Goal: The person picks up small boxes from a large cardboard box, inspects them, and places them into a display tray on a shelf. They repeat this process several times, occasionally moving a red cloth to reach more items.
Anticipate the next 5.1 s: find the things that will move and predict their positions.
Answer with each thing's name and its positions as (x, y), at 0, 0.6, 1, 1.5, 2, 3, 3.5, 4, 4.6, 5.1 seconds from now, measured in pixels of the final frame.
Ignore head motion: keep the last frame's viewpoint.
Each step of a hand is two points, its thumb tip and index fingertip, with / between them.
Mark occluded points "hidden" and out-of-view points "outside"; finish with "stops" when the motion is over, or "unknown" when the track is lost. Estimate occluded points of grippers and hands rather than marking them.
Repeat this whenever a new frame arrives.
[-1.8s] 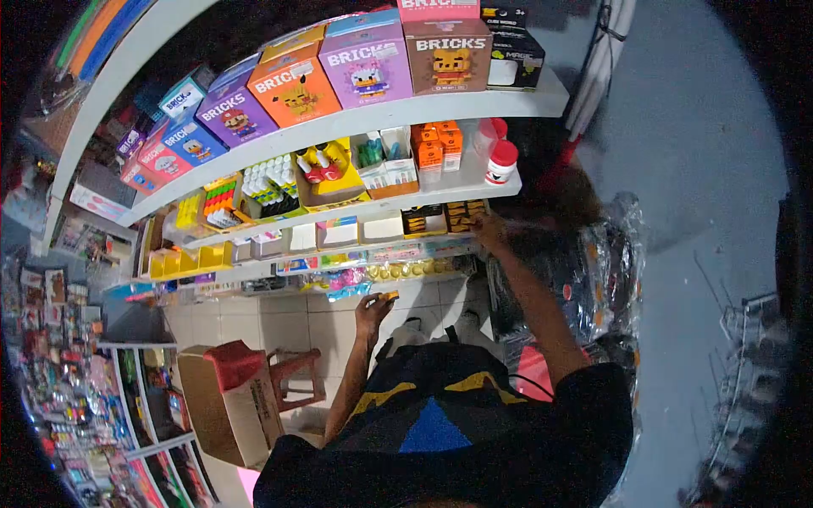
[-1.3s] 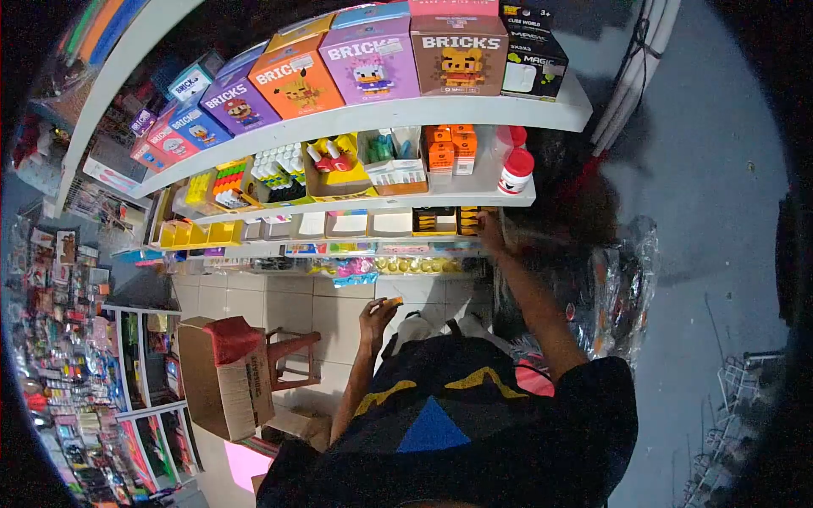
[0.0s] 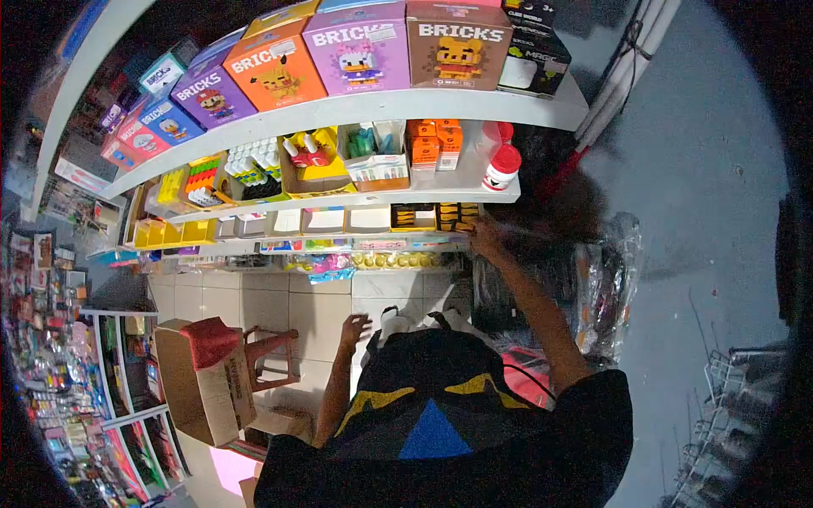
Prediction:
red cloth: (211, 340) (211, 340) (211, 340) (211, 340) (211, 340) (191, 353) (193, 345) (204, 340) stops
left hand: (365, 317)/(366, 316) (367, 370)/(367, 368) (362, 367)/(362, 364) (369, 406)/(373, 403) (326, 414)/(330, 412) (226, 432)/(212, 441) (213, 411)/(213, 415) (210, 415)/(212, 416) stops
right hand: (470, 232)/(471, 221) (459, 229)/(456, 217) (457, 229)/(456, 217) (436, 248)/(437, 237) (343, 320)/(340, 319) (180, 363)/(174, 356) (194, 362)/(191, 359) (204, 351)/(205, 350) (212, 357)/(208, 356) (215, 375)/(216, 374)

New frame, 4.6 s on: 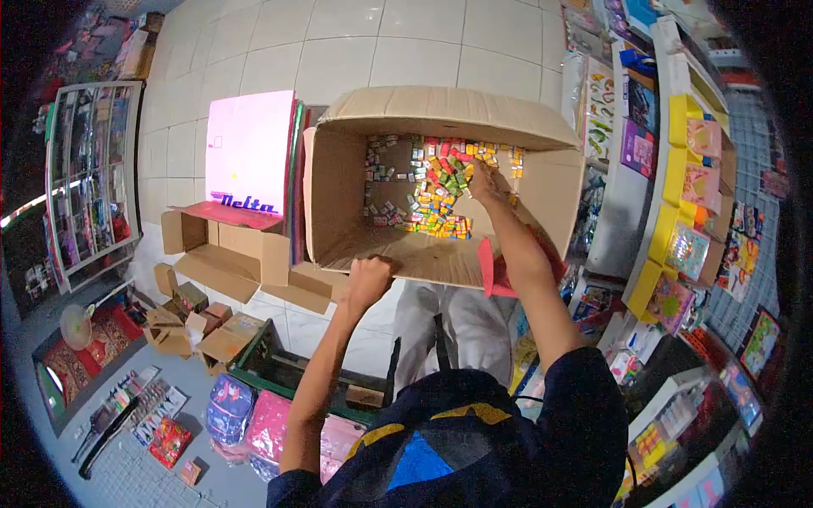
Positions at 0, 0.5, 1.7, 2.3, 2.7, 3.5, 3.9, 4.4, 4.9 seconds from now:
small yellow-black box: hidden hidden (457, 193) (455, 190) (457, 190) (456, 276) (475, 342) (483, 396) (504, 450)
small yellow-black box: hidden hidden hidden hidden hidden (432, 286) (419, 348) (471, 401) (499, 442)
left hand: (387, 275)/(390, 273) (386, 273)/(395, 267) (386, 275)/(391, 270) (387, 276)/(396, 269) (389, 279)/(394, 268) (417, 286)/(426, 267) (414, 353)/(422, 334) (472, 405)/(476, 397) (502, 444)/(502, 440)
right hand: (476, 180)/(475, 160) (448, 204)/(450, 201) (453, 198)/(462, 188) (464, 195)/(466, 189) (463, 199)/(466, 192) (451, 293)/(454, 265) (467, 356)/(467, 333) (488, 407)/(491, 392) (495, 453)/(509, 449)

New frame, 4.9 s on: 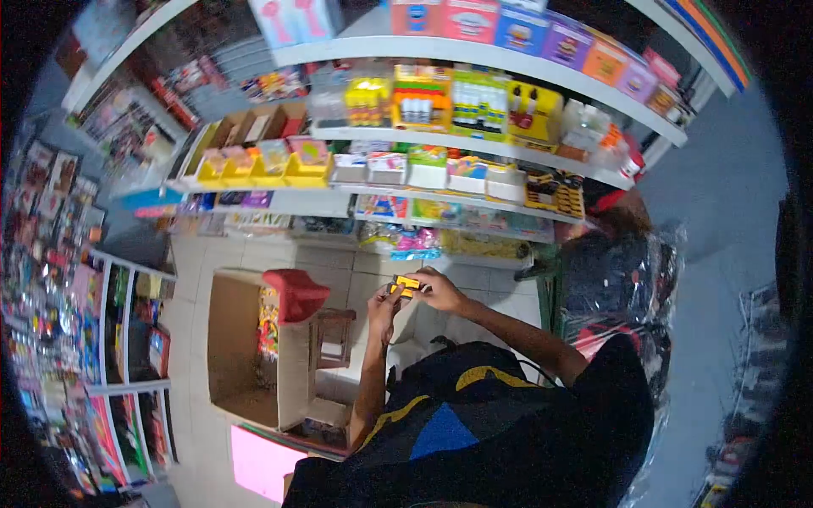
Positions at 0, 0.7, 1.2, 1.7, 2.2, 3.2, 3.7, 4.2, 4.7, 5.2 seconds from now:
small yellow-black box: (408, 282) (567, 239) (590, 196) (580, 199) hidden hidden hidden hidden hidden hidden
small yellow-black box: (400, 291) (559, 240) (543, 250) (527, 262) (573, 234) (581, 199) (580, 196) hidden hidden hidden
left hand: (400, 288)/(401, 287) (566, 244)/(563, 244) (542, 245)/(537, 245) (526, 258)/(521, 258) (570, 233)/(565, 233) (472, 357)/(474, 358) (472, 346)/(477, 343) (480, 351)/(480, 349) (462, 368)/(462, 368) (450, 386)/(451, 385)
right hand: (414, 292)/(408, 277) (575, 251)/(572, 236) (590, 202)/(591, 194) (579, 194)/(580, 188) (577, 242)/(575, 231) (577, 201)/(583, 195) (579, 198)/(590, 189) (553, 261)/(549, 257) (538, 275)/(539, 276) (472, 278)/(471, 277)

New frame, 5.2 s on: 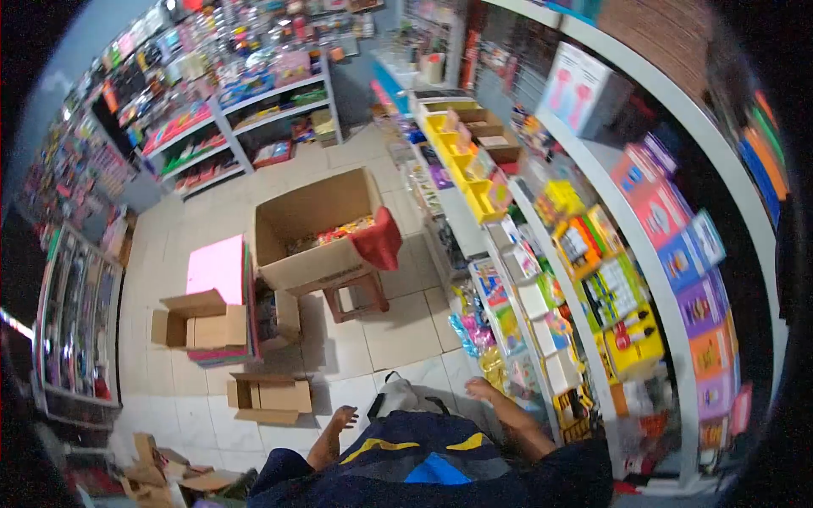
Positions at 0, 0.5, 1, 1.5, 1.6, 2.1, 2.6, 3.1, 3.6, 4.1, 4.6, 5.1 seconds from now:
left hand: (356, 408)/(356, 409) (336, 408)/(337, 410) (311, 355)/(307, 356) (306, 249)/(297, 233) (306, 252)/(300, 246) (298, 257)/(298, 259) (298, 256)/(296, 259) (298, 253)/(303, 254) stops
right hand: (464, 387)/(465, 386) (409, 334)/(413, 336) (363, 291)/(361, 290) (347, 224)/(348, 224) (347, 220)/(349, 222) (344, 220)/(347, 221) (366, 244)/(368, 247) (345, 234)/(340, 230) (345, 235)/(344, 231) (339, 224)/(340, 222) (327, 228)/(334, 227) (331, 253)/(339, 261)

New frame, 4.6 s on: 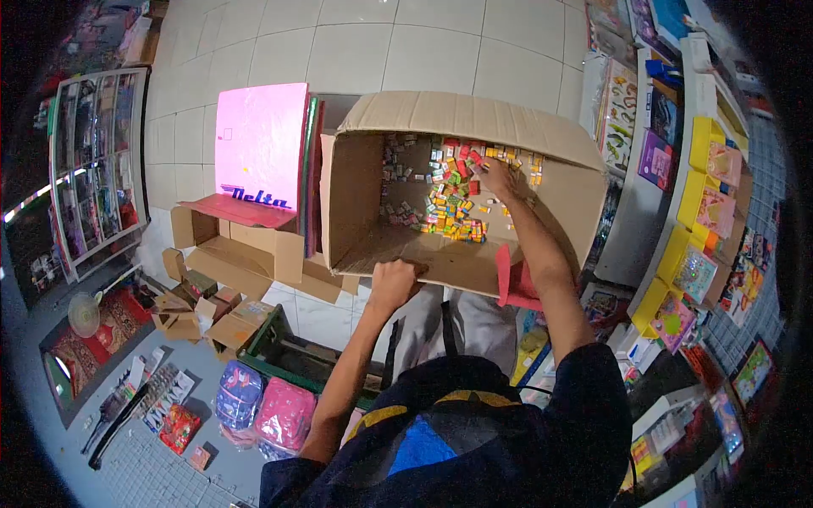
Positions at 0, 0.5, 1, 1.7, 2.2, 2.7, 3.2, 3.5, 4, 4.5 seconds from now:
small yellow-black box: hidden hidden hidden hidden hidden hidden (451, 268) (478, 283) (517, 377) (507, 447)
small yellow-black box: hidden hidden hidden hidden hidden hidden (427, 264) (402, 290) (489, 366) (512, 430)
left hand: (410, 278)/(418, 272) (408, 276)/(418, 270) (409, 279)/(409, 275) (414, 284)/(410, 276) (411, 281)/(417, 269) (417, 287)/(424, 271) (429, 267)/(429, 246) (409, 275)/(418, 269) (506, 379)/(510, 366) (512, 437)/(505, 433)
right hand: (471, 168)/(481, 162) (461, 221)/(464, 228) (463, 229)/(465, 234) (479, 167)/(482, 156) (483, 165)/(497, 162) (474, 188)/(486, 195) (445, 284)/(447, 255) (483, 301)/(483, 271) (511, 385)/(535, 371) (501, 448)/(512, 444)

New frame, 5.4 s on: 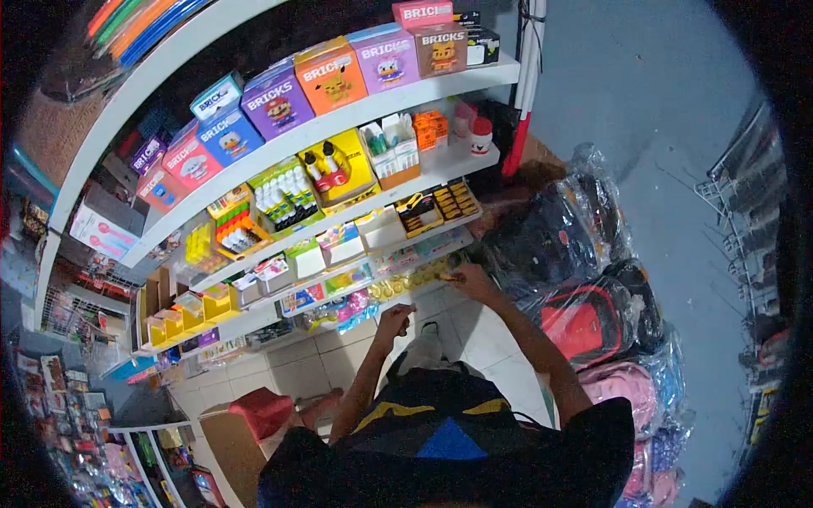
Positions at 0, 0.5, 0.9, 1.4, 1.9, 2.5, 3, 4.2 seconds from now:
small yellow-black box: (446, 276) (429, 202) (429, 208) (430, 207) (429, 208) hidden hidden hidden
small yellow-black box: (410, 309) (390, 279) (407, 253) (415, 233) (414, 234) (455, 223) (470, 193) hidden
left hand: (412, 308)/(413, 313) (394, 277)/(393, 283) (414, 256)/(409, 252) (422, 244)/(419, 229) (424, 242)/(419, 231) (447, 217)/(447, 215) (435, 243)/(436, 245) (411, 354)/(410, 355)
right hand: (454, 281)/(455, 277) (432, 207)/(433, 203) (426, 202)/(422, 194) (428, 203)/(425, 198) (428, 205)/(427, 201) (457, 231)/(455, 216) (474, 197)/(468, 189) (460, 225)/(458, 215)

